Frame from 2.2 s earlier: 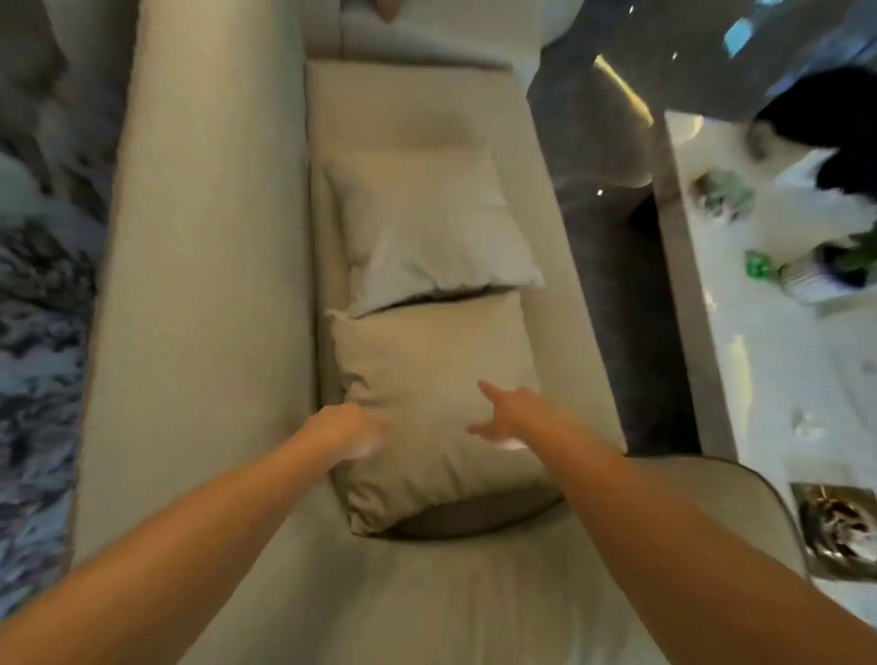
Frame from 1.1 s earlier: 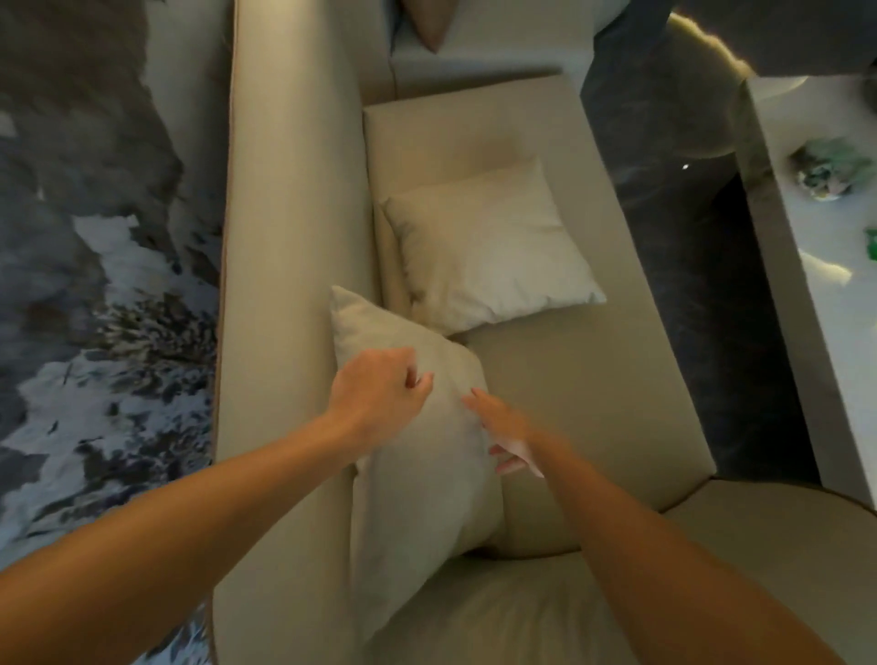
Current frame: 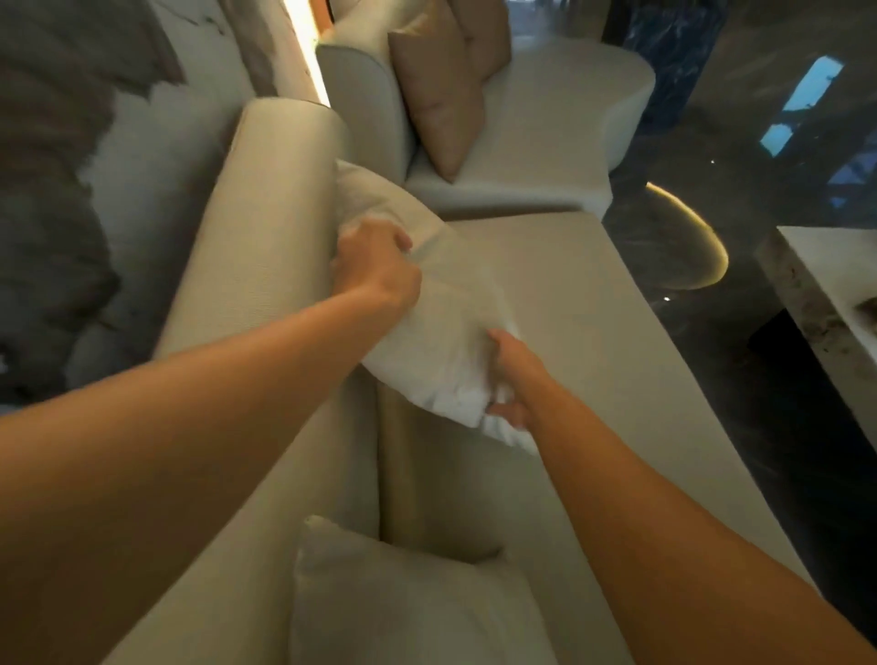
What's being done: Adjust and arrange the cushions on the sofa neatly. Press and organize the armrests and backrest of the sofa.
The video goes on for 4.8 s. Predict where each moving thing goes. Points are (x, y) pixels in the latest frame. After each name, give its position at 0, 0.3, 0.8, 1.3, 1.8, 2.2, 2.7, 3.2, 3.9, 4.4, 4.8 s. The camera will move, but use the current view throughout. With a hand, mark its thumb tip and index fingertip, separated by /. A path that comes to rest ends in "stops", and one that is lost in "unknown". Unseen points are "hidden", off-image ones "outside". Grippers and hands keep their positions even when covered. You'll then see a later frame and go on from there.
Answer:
beige cushion: (432, 308) (404, 287) (407, 262) stops
curved beige sofa: (480, 480) (480, 480) (480, 480) (480, 480) outside outside outside outside outside outside outside
left hand: (395, 261)/(408, 240) (368, 349)/(377, 301) outside unknown
right hand: (485, 330)/(481, 339) (417, 361)/(418, 372) outside unknown

